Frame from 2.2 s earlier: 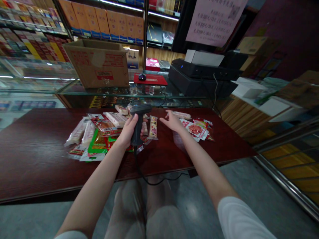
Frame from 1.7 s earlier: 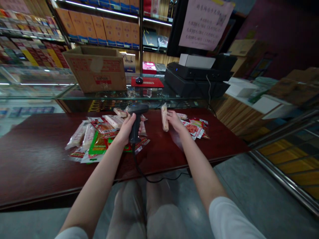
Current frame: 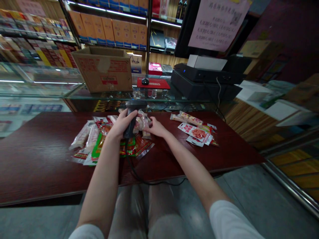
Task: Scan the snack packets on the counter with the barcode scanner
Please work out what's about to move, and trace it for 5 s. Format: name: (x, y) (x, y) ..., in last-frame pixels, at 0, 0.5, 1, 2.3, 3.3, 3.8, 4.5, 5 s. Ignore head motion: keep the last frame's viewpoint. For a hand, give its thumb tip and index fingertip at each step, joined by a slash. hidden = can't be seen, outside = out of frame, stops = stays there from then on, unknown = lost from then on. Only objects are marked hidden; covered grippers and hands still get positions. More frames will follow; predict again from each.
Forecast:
black handheld barcode scanner: (132, 116) (146, 119) (153, 123) (134, 114) (148, 121) (130, 112) (126, 110) (137, 118)
pale snack bar packet: (146, 125) (174, 118) (175, 121) (193, 116) (193, 116) hidden hidden hidden
pale snack bar packet: hidden (135, 115) (135, 115) hidden (176, 117) (183, 113) (187, 114) (187, 114)
pale snack bar packet: hidden hidden (138, 117) (138, 117) (138, 117) (138, 117) (137, 115) (170, 114)
left hand: (139, 111)/(137, 113) (153, 116)/(150, 120) (160, 120)/(157, 126) (137, 106)/(138, 113) (155, 116)/(153, 121) (133, 104)/(134, 109) (128, 103)/(131, 108) (144, 111)/(142, 115)
right hand: (147, 127)/(151, 117) (177, 124)/(177, 119) (178, 125)/(177, 119) unknown

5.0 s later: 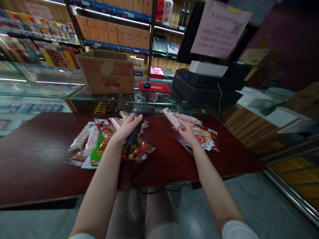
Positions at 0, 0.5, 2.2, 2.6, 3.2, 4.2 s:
black handheld barcode scanner: (138, 121) (147, 125) (99, 120) (112, 125) (139, 120) (132, 116)
pale snack bar packet: (172, 119) (171, 123) (188, 120) (188, 120) (188, 120) hidden
pale snack bar packet: hidden hidden (129, 126) (142, 127) (170, 118) (188, 117)
left hand: (146, 115)/(143, 118) (155, 121)/(151, 124) (101, 116)/(105, 119) (114, 121)/(118, 126) (145, 114)/(144, 117) (137, 112)/(136, 115)
right hand: (175, 129)/(174, 118) (173, 131)/(171, 123) (135, 128)/(138, 126) (145, 130)/(147, 127) (177, 126)/(175, 117) (195, 118)/(193, 113)

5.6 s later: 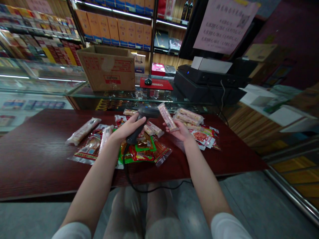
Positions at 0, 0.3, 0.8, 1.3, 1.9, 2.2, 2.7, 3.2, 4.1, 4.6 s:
black handheld barcode scanner: (143, 120) (145, 123) (145, 122) (139, 119) (137, 119) (134, 118) (139, 119) (143, 121) (137, 117) (136, 117)
pale snack bar packet: (167, 117) (171, 114) (173, 112) (187, 113) (187, 116) (190, 115) (190, 115) (190, 115) hidden hidden
pale snack bar packet: (156, 129) (156, 129) (156, 129) (156, 129) (156, 129) (152, 126) (173, 116) (169, 118) (194, 113) (194, 113)
pale snack bar packet: (149, 130) (149, 130) (149, 130) (149, 130) (149, 130) (149, 130) (149, 130) (149, 130) (149, 130) (161, 120)
left hand: (150, 118)/(146, 119) (152, 122)/(148, 123) (150, 120)/(146, 124) (145, 115)/(142, 121) (143, 114)/(141, 119) (140, 112)/(139, 118) (144, 115)/(143, 121) (150, 116)/(144, 121) (141, 111)/(143, 118) (141, 110)/(141, 118)
right hand: (172, 121)/(166, 119) (172, 119)/(170, 116) (177, 116)/(174, 113) (196, 116)/(193, 114) (180, 118)/(179, 114) (157, 131)/(158, 128) (180, 123)/(180, 116) (175, 125)/(173, 119) (166, 122)/(167, 116) (169, 125)/(168, 121)

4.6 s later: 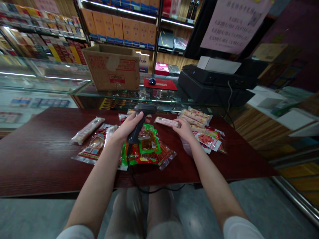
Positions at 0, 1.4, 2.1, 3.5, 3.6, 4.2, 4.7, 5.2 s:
black handheld barcode scanner: (141, 118) (120, 115) (116, 116) (149, 124) (149, 124) (155, 127) (144, 123) (144, 122)
pale snack bar packet: (167, 122) (198, 112) (200, 112) (200, 112) (200, 112) (200, 112) hidden hidden
pale snack bar packet: (133, 114) (133, 114) (138, 113) (179, 117) (179, 116) (175, 116) (198, 106) (195, 108)
left hand: (146, 111)/(145, 119) (126, 116)/(123, 115) (123, 116)/(120, 116) (158, 126)/(153, 124) (159, 126)/(154, 125) (164, 128)/(158, 129) (154, 121)/(149, 122) (153, 121)/(148, 121)
right hand: (173, 127)/(172, 122) (205, 115)/(206, 113) (145, 118)/(144, 114) (188, 119)/(181, 122) (187, 119)/(180, 122) (183, 117)/(177, 122) (205, 108)/(204, 105) (202, 111)/(207, 102)

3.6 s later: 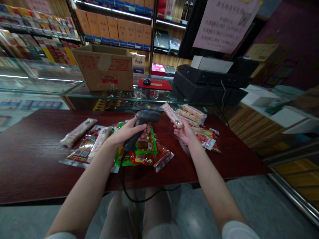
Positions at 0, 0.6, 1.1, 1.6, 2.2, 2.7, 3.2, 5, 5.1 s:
black handheld barcode scanner: (141, 124) (147, 127) (136, 123) (135, 122) (130, 122) (129, 122) (131, 120) (143, 126) (144, 127)
pale snack bar packet: (172, 116) (169, 115) (192, 105) (189, 107) (189, 107) (170, 119) (171, 122) stops
green snack pouch: (146, 142) (146, 142) (146, 142) (146, 142) (148, 140) (147, 136) (149, 136) (170, 109) (173, 109)
left hand: (150, 126)/(146, 125) (155, 127)/(150, 129) (146, 121)/(141, 122) (145, 120)/(140, 121) (140, 118)/(136, 120) (140, 118)/(135, 120) (139, 118)/(135, 119) (151, 124)/(146, 129) (153, 125)/(147, 130)
right hand: (181, 118)/(175, 121) (176, 117)/(171, 122) (199, 107)/(198, 104) (196, 110)/(201, 100) (153, 140)/(154, 137) (165, 121)/(166, 118) (153, 137)/(154, 130) (166, 123)/(175, 112) unknown

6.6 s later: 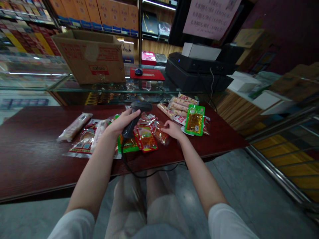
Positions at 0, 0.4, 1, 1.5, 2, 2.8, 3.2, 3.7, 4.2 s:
black handheld barcode scanner: (135, 114) (142, 117) (147, 133) (150, 136) (151, 137) (139, 130) (137, 129) (137, 128) (144, 125)
clear and red spicy strip packet: (159, 132) (180, 115) (196, 128) (193, 132) (191, 130) (203, 124) (211, 156) stops
red-edged orange snack pouch: (146, 138) (146, 138) (146, 138) (146, 138) (146, 138) (146, 138) (149, 137) (159, 137) (179, 118)
left hand: (143, 111)/(140, 115) (149, 115)/(146, 117) (147, 126)/(154, 136) (150, 133)/(155, 137) (151, 134)/(155, 134) (134, 124)/(145, 130) (131, 123)/(145, 128) (131, 124)/(142, 129) (147, 122)/(149, 121)
right hand: (161, 129)/(164, 128) (175, 117)/(176, 117) (178, 119)/(173, 116) (179, 117)/(172, 117) (177, 119)/(172, 118) (195, 124)/(201, 115) (148, 147)/(150, 137) (156, 142)/(163, 133) (180, 120)/(183, 117)

